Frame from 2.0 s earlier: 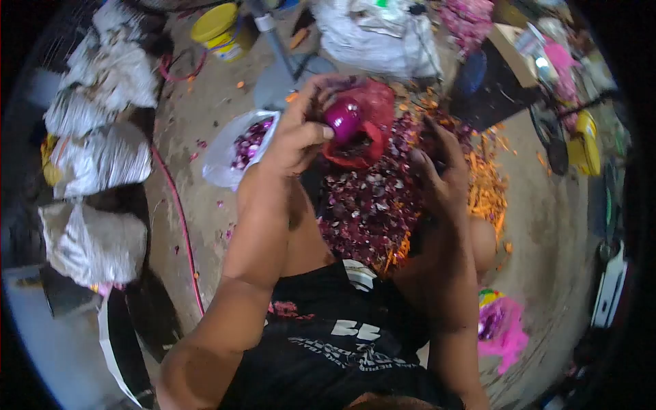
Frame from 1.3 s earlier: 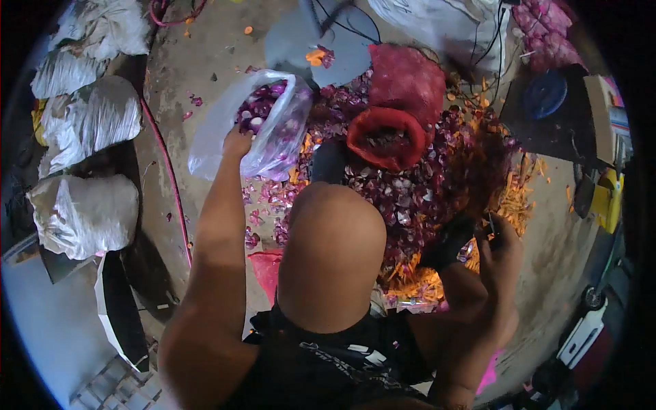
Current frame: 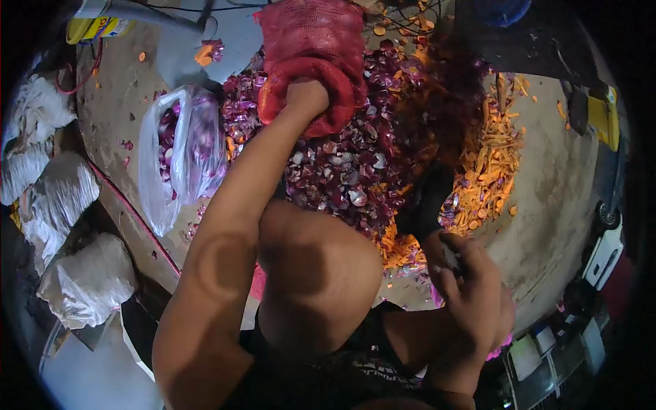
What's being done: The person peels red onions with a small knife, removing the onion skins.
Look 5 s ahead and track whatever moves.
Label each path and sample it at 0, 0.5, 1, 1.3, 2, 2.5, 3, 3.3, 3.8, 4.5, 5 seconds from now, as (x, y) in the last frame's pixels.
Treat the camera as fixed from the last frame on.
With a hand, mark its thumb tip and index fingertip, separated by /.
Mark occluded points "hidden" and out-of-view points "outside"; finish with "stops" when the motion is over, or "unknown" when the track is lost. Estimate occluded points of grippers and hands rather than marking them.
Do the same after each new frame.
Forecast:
red onion: hidden hidden outside outside outside (365, 405) outside outside (360, 398) (386, 406) outside
small blue-handled knife: (451, 258) (432, 291) outside outside outside outside (403, 409) (466, 359) (440, 355) outside (442, 380)
left hand: (321, 96)/(315, 93) (305, 122)/(297, 97) outside outside (369, 408)/outside (370, 394)/outside outside/(357, 406) outside (375, 397)/(366, 394) (395, 396)/outside outside
right hand: (442, 270)/(449, 239) (432, 310)/(447, 276) outside outside outside outside outside/(401, 402) (464, 379)/(467, 338) (447, 376)/(447, 332) outside/(451, 402) (431, 388)/(460, 370)

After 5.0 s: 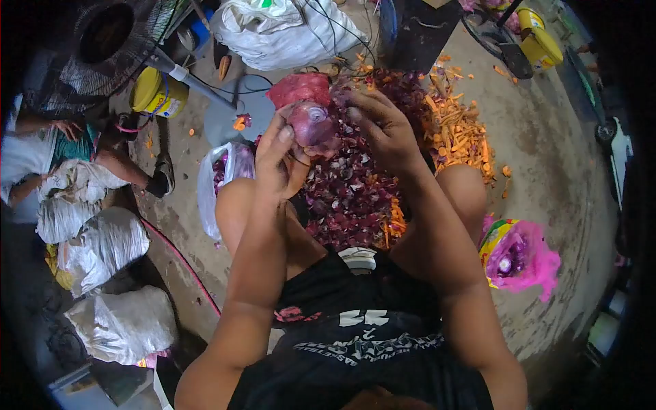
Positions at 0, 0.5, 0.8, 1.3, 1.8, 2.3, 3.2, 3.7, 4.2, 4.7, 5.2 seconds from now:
red onion: (313, 125) (298, 122) (309, 120) (314, 133) (314, 131) (310, 123) (303, 121) (304, 110) (301, 106) (309, 105) (307, 105)
small blue-handled knife: (348, 107) (357, 122) (346, 131) (338, 125) (340, 124) (341, 124) (348, 106) (329, 110) (331, 115) (344, 120) (341, 120)
left hand: (288, 131)/(303, 98) (320, 142)/(296, 91) (322, 141)/(300, 99) (313, 155)/(315, 109) (308, 150)/(308, 107) (301, 144)/(309, 100) (309, 138)/(304, 102) (319, 121)/(297, 98) (317, 120)/(294, 95) (316, 122)/(300, 96) (313, 121)/(299, 92)
right hand: (351, 116)/(348, 95) (355, 126)/(347, 108) (348, 134)/(342, 106) (344, 133)/(333, 113) (346, 132)/(333, 113) (344, 131)/(331, 110) (347, 108)/(335, 98) (336, 115)/(324, 96) (334, 107)/(325, 90) (337, 102)/(326, 92) (338, 101)/(324, 91)

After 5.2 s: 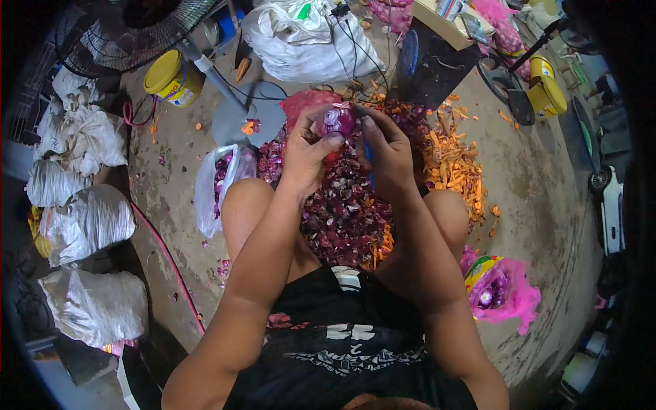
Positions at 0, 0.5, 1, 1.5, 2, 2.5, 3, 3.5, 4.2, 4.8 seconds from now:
red onion: (337, 122) (336, 123) (337, 123) (344, 133) (338, 126) (331, 122) (335, 125) (333, 124) (350, 137) (341, 133)
small blue-handled knife: (366, 142) (370, 147) (368, 145) (386, 142) (363, 132) (376, 138) (361, 128) (365, 122) (334, 171) (328, 168)
left hand: (341, 138)/(330, 109) (324, 122)/(333, 104) (343, 133)/(336, 104) (335, 140)/(344, 112) (329, 129)/(335, 109) (314, 122)/(331, 103) (318, 124)/(334, 104) (317, 122)/(334, 107) (320, 133)/(339, 126) (315, 121)/(334, 115)
right hand: (367, 124)/(354, 113) (370, 127)/(360, 110) (368, 126)/(356, 115) (394, 110)/(381, 104) (366, 133)/(362, 111) (378, 126)/(368, 108) (364, 135)/(357, 116) (368, 130)/(363, 113) (441, 286)/(414, 248) outside/(331, 391)

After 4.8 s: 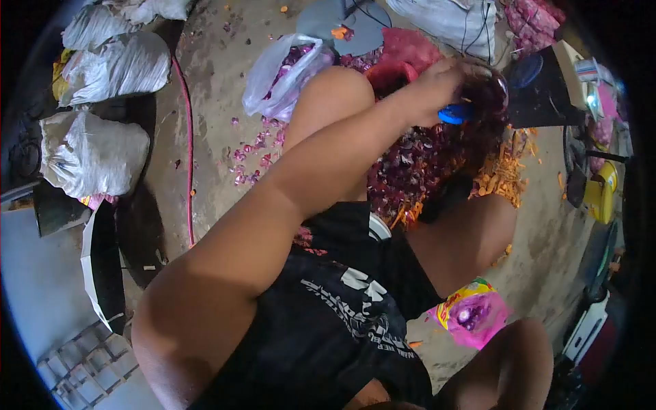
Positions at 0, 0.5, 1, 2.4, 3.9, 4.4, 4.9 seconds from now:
red onion: (488, 93) (475, 81) (466, 77) (480, 74) (487, 84) (485, 86) (483, 77)
small blue-handled knife: (456, 113) (451, 104) (463, 101) (504, 101) (509, 99) (506, 97) (499, 97)
left hand: (476, 66)/(489, 74) (462, 57)/(482, 68) (452, 52)/(485, 60) (482, 96)/(480, 53) (488, 107)/(490, 60) (480, 107)/(487, 56) (482, 98)/(485, 54)
right hand: (478, 402)/(479, 374) outside/(470, 385) (612, 253)/(618, 211) (506, 114)/(510, 90) (512, 103)/(512, 85) (508, 103)/(507, 85) (502, 109)/(509, 86)

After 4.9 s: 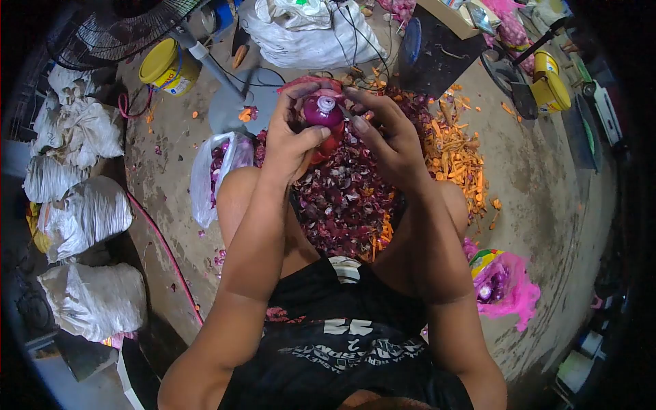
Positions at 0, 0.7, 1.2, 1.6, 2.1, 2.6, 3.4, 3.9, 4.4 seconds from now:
red onion: (323, 111) (332, 122) (318, 105) (319, 108) (318, 107) (319, 105) (322, 102) (326, 108) (316, 106)
small blue-handled knife: (350, 115) (368, 101) (356, 106) (350, 109) (349, 107) (347, 106) (350, 103) (368, 97) (358, 118)
left hand: (330, 133)/(316, 86) (316, 148)/(330, 92) (324, 121)/(317, 82) (326, 124)/(318, 82) (327, 123)/(316, 83) (331, 123)/(316, 82) (327, 121)/(316, 80) (315, 129)/(325, 85) (333, 121)/(317, 82)
right hand: (359, 123)/(354, 96) (377, 101)/(366, 86) (360, 117)/(358, 93) (356, 119)/(349, 100) (355, 119)/(347, 97) (355, 118)/(345, 94) (357, 115)/(349, 91) (374, 104)/(367, 82) (353, 123)/(349, 94)

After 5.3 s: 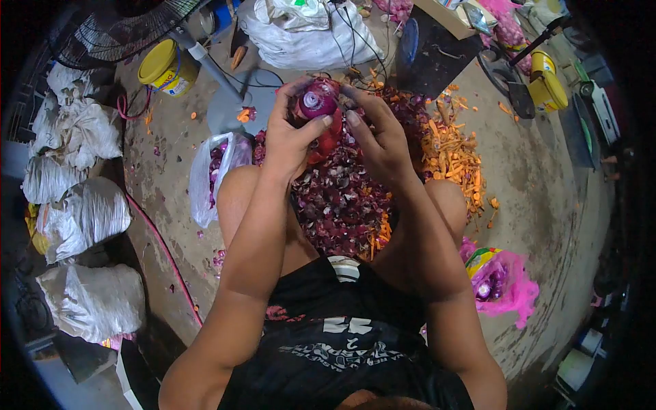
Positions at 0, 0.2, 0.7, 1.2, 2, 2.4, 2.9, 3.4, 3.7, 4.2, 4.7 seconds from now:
red onion: (317, 102) (322, 102) (319, 102) (319, 101) (323, 99) (325, 98) (325, 98) (333, 100) (334, 105) (328, 108) (324, 110)
small blue-handled knife: (352, 109) (351, 103) (346, 105) (360, 97) (348, 105) (357, 99) (364, 103) (358, 99) (358, 97) (354, 104) (350, 104)
left hand: (332, 120)/(310, 81) (334, 123)/(314, 82) (331, 120)/(312, 82) (324, 122)/(312, 82) (326, 112)/(312, 81) (322, 108)/(318, 83) (318, 110)/(318, 82) (321, 113)/(323, 83) (318, 112)/(328, 83) (311, 114)/(328, 88) (306, 108)/(326, 91)
right hand: (354, 116)/(348, 92) (356, 113)/(347, 93) (351, 115)/(344, 91) (365, 104)/(359, 83) (352, 114)/(345, 90) (361, 109)/(355, 87) (363, 105)/(359, 82) (361, 108)/(353, 87) (364, 106)/(359, 83) (357, 114)/(349, 91) (356, 113)/(348, 90)

